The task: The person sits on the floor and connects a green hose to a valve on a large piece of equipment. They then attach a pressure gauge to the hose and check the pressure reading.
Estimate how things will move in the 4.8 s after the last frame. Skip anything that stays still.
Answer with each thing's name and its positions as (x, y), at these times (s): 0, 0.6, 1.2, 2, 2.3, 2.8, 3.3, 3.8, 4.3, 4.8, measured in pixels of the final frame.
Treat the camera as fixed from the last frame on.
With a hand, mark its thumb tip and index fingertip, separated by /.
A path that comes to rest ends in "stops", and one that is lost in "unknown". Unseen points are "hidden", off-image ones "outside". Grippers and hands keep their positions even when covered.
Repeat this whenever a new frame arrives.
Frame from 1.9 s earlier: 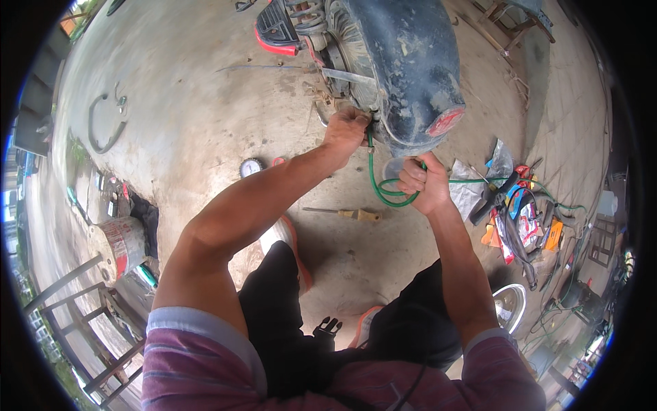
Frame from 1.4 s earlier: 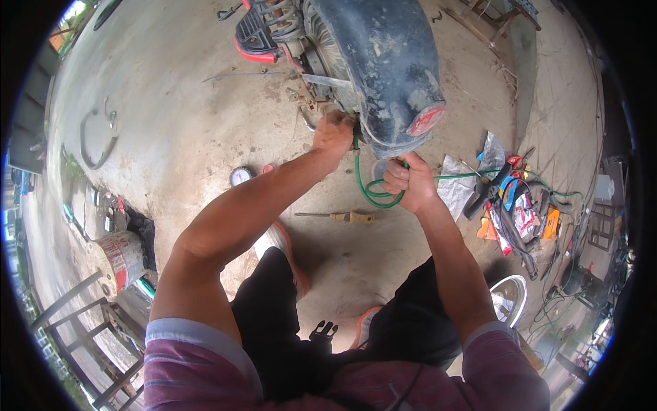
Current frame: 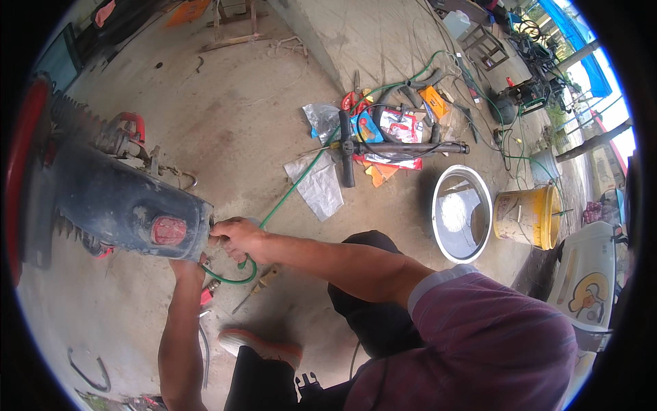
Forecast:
green air hose: (232, 282) (235, 282) (232, 290) (268, 295) (267, 295) (266, 290) (268, 285) (263, 285) (264, 284) (237, 290)
left hand: (190, 232)/(185, 228) (188, 225)/(187, 230) (160, 246)/(189, 245) (202, 267)/(207, 270) (212, 260)/(205, 260) (213, 259)/(210, 257) (205, 248)/(204, 251) (207, 238)/(208, 241) (204, 238)/(205, 241) (201, 235)/(203, 237)
right hand: (212, 230)/(215, 243) (220, 230)/(224, 243) (217, 255)/(223, 256) (236, 285)/(243, 286) (234, 283)/(241, 283) (233, 274)/(239, 275) (234, 265)/(243, 267) (229, 259)/(239, 264) (229, 261)/(239, 263) (210, 249)/(216, 250)

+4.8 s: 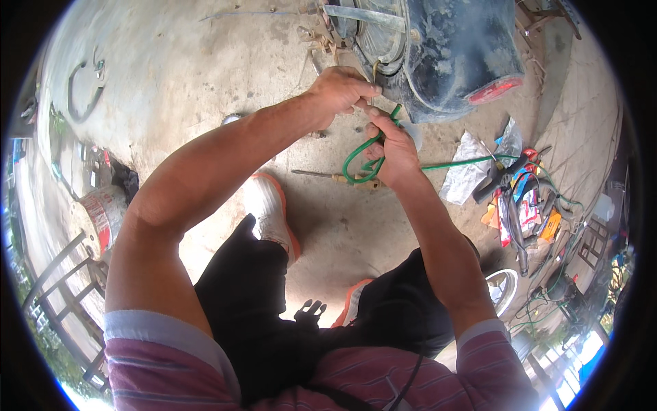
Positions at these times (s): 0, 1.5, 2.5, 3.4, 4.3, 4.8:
green air hose: (346, 167) (335, 149) (338, 148) (338, 146) stops
right hand: (374, 112)/(373, 117) (375, 99)/(365, 104) (373, 98)/(367, 103) (373, 97)/(367, 103) (375, 97)/(366, 100) (378, 96)/(364, 97)

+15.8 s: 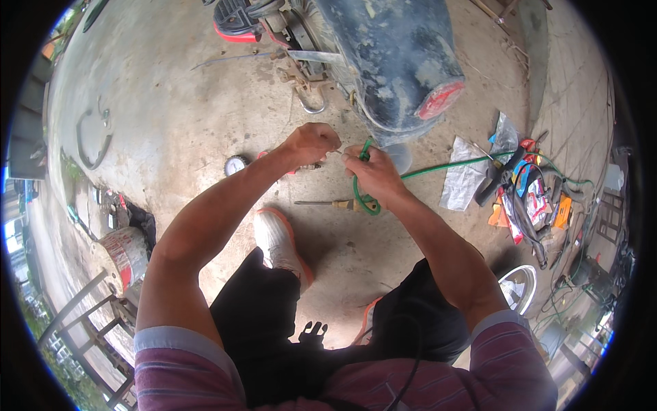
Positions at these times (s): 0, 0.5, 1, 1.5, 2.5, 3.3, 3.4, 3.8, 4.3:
green air hose: (358, 197) (375, 214) (402, 179) (409, 181) (409, 182) (406, 180) (404, 180) (406, 179) (421, 177)
red tire inflator with pressure gauge: (257, 161) (257, 161) (262, 167) (251, 172) (252, 178) (253, 179) (252, 179) (255, 182) (249, 181)
small metal valve core tool: (338, 151) (331, 150) (323, 149) stops
left hand: (338, 143)/(335, 144) (335, 149)/(332, 154) (304, 171)/(298, 154) (290, 172)/(298, 164) (298, 182)/(306, 175) (300, 184)/(310, 181) (300, 184)/(310, 181) (308, 185)/(317, 182) (297, 187)/(306, 183)
right hand: (345, 156)/(348, 160) (337, 177)/(340, 177) (340, 169)/(344, 173) (345, 176)/(351, 174) (344, 185)/(348, 183) (342, 187)/(341, 182) (342, 188)/(342, 182) (344, 188)/(344, 183) (366, 196)/(364, 183)

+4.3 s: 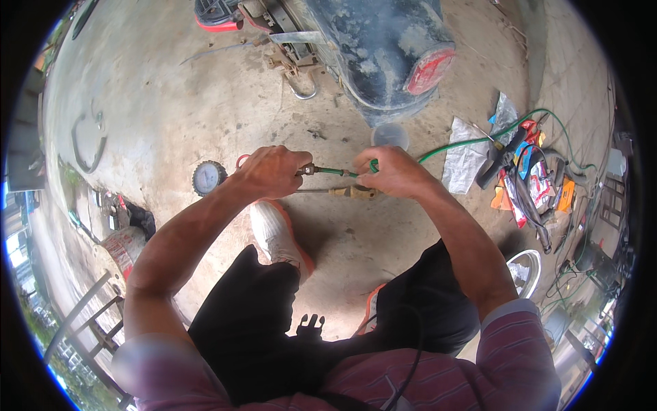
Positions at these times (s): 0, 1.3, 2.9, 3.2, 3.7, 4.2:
green air hose: (419, 159) (376, 208) (415, 187) (366, 233) (372, 233) (366, 234)
left hand: (291, 174)/(300, 170) (304, 176)/(311, 171) unknown
right hand: (362, 181)/(360, 167) (336, 179)/(337, 182) (339, 177)/(343, 174) (343, 173)/(341, 192) (336, 173)/(340, 190) (334, 176)/(341, 186)

